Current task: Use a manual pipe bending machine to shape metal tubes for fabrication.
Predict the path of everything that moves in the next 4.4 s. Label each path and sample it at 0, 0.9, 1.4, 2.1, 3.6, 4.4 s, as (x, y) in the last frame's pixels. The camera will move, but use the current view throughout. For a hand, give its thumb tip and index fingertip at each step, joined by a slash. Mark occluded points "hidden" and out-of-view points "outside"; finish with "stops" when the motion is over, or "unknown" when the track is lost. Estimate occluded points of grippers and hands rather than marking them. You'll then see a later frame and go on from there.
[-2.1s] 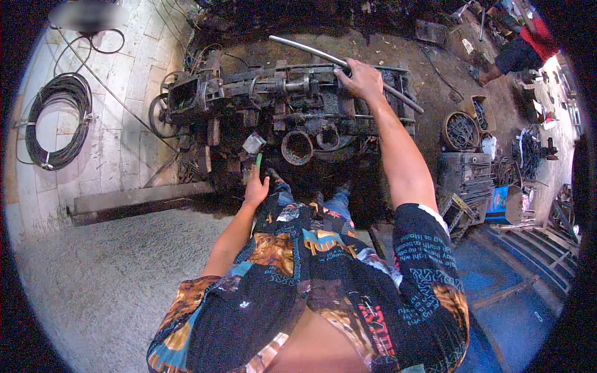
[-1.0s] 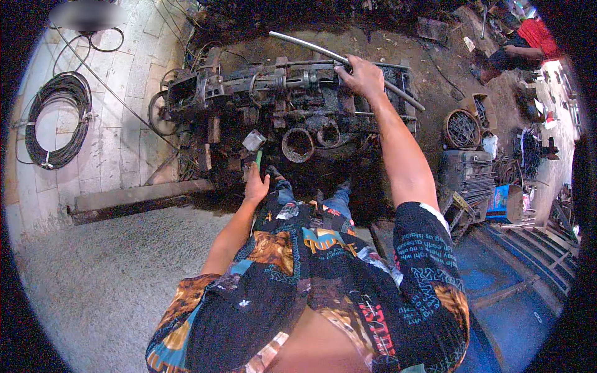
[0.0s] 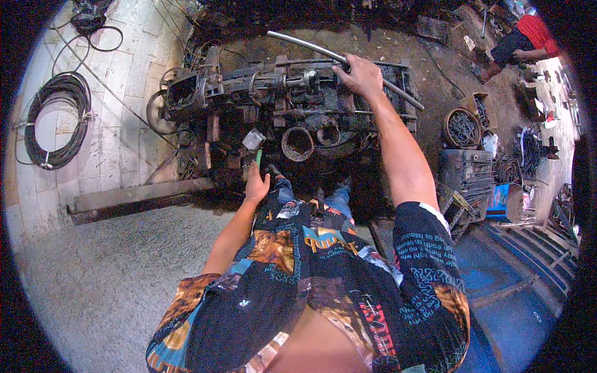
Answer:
green-handled switch lever: hidden hidden (258, 157) (258, 158) (270, 161) (263, 151)
right hand: (334, 68)/(349, 61) (334, 68)/(349, 58) (333, 72)/(346, 57) (333, 75)/(347, 57) (336, 82)/(348, 59) (375, 137)/(381, 134)

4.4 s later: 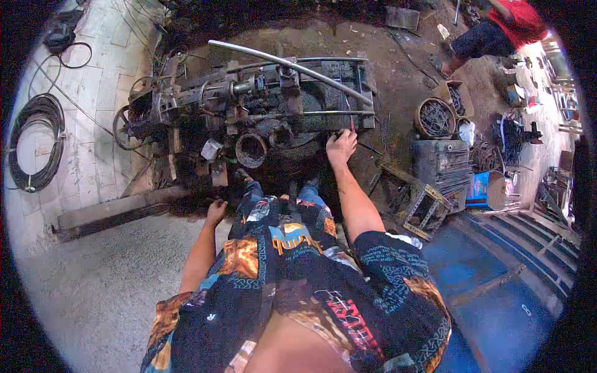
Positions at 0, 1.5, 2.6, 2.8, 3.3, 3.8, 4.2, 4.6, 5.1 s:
thin steel rod: (366, 146) (179, 122) (168, 125) (176, 125) (177, 140) (169, 141) (168, 137) (169, 136) (176, 141)
left hand: (225, 201)/(222, 199) (122, 118)/(118, 116) (129, 110)/(126, 108) (130, 109)/(128, 108) (130, 112)/(127, 111) (130, 110)/(125, 109) stops
right hand: (335, 135)/(342, 132) (183, 138)/(186, 131) (158, 121)/(166, 112) (165, 119)/(173, 113) (167, 121)/(174, 115) (159, 124)/(165, 124) (166, 122)/(167, 125) (162, 123)/(168, 117) (167, 124)/(170, 122)

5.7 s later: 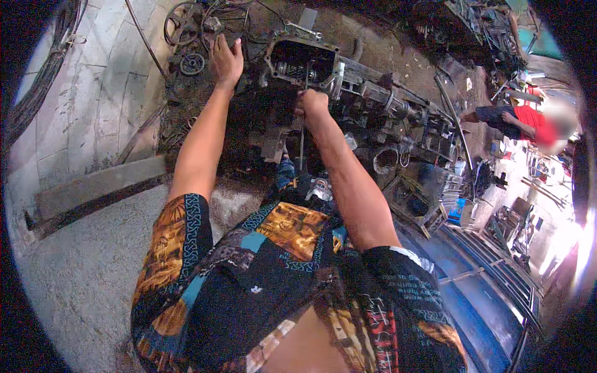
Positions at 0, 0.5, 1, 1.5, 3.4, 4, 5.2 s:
thin steel rod: (304, 114) (362, 91) (344, 101) (289, 110) (379, 77) (384, 74) (386, 74)
left hand: (239, 40)/(222, 33) (243, 32)/(224, 26) (242, 34)/(224, 35) (239, 38)/(221, 36) (238, 38)/(225, 40) (233, 52)/(221, 49) (236, 45)/(225, 39)
right hand: (303, 88)/(301, 89) (351, 90)/(348, 85) (322, 88)/(325, 85) (296, 84)/(294, 85) (354, 77)/(356, 75) stops

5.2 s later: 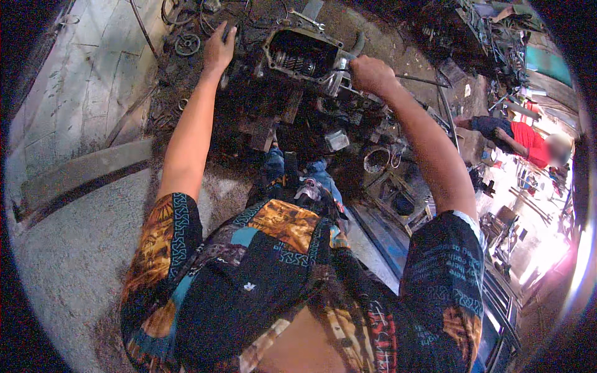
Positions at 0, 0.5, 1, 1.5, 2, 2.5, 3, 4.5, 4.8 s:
left hand: (236, 29)/(225, 22) (225, 61)/(213, 47) (235, 26)/(218, 15) (232, 30)/(222, 24) (230, 32)/(220, 24) (220, 58)/(210, 46) (236, 25)/(221, 19) stops
right hand: (357, 75)/(359, 72) (358, 74)/(359, 71) (351, 74)/(354, 71) (350, 82)/(353, 80) (347, 76)/(351, 71) (355, 78)/(357, 73) (345, 75)/(349, 70) (350, 71)/(350, 64) (349, 73)/(350, 63)

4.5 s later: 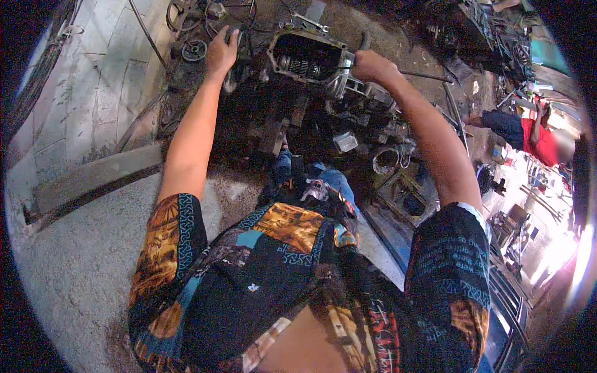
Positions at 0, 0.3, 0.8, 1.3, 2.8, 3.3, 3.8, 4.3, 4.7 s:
thin steel rod: (394, 72) (394, 75) (394, 75) (396, 76) (391, 90) (394, 81) (396, 75) (394, 84) (393, 79)
left hand: (237, 31)/(225, 27) (236, 31)/(225, 27) (234, 37)/(224, 30) (225, 76)/(211, 64) (228, 63)/(218, 51) (240, 36)/(227, 27) (234, 47)/(225, 37) (233, 52)/(215, 39) (240, 41)/(221, 30)
right hand: (354, 72)/(354, 65) (352, 74)/(353, 64) (353, 79)/(357, 69) (360, 77)/(363, 72) (357, 83)/(363, 80) (357, 78)/(361, 75) (362, 77)/(361, 73) (358, 79)/(360, 74) (354, 78)/(355, 72)

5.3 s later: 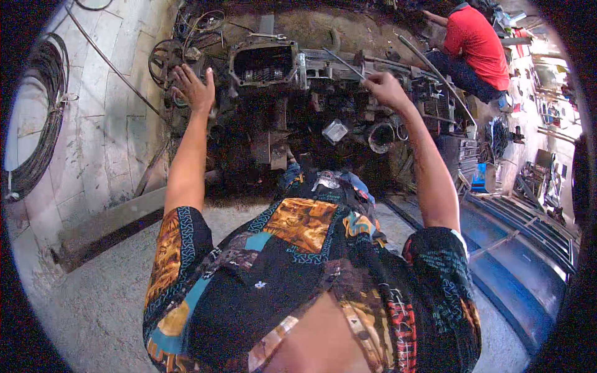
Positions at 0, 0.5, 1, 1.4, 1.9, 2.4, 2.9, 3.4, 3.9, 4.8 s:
thin steel rod: (368, 81) (395, 124) (416, 140) (431, 138) (436, 140) (433, 139) (433, 139) hidden hidden hidden
green-handled switch lever: hidden hidden hidden (326, 143) (326, 143) (309, 151) (297, 154) (322, 145) stops
left hand: (212, 68)/(186, 63) (333, 86)/(332, 72) (382, 130)/(383, 116) (359, 144)/(358, 128) (339, 158)/(332, 151) (296, 158)/(309, 147) (286, 176)/(286, 162) (324, 142)/(299, 148) (326, 140)/(297, 145) (329, 141)/(299, 145)
right hand: (361, 82)/(365, 83) (389, 122)/(387, 120) (414, 157)/(413, 155) (417, 121)/(420, 119) (419, 121)/(421, 119) (423, 67)/(426, 57) (425, 63)/(430, 57) (420, 63)/(427, 53) (417, 62)/(423, 51) (418, 63)/(422, 53)

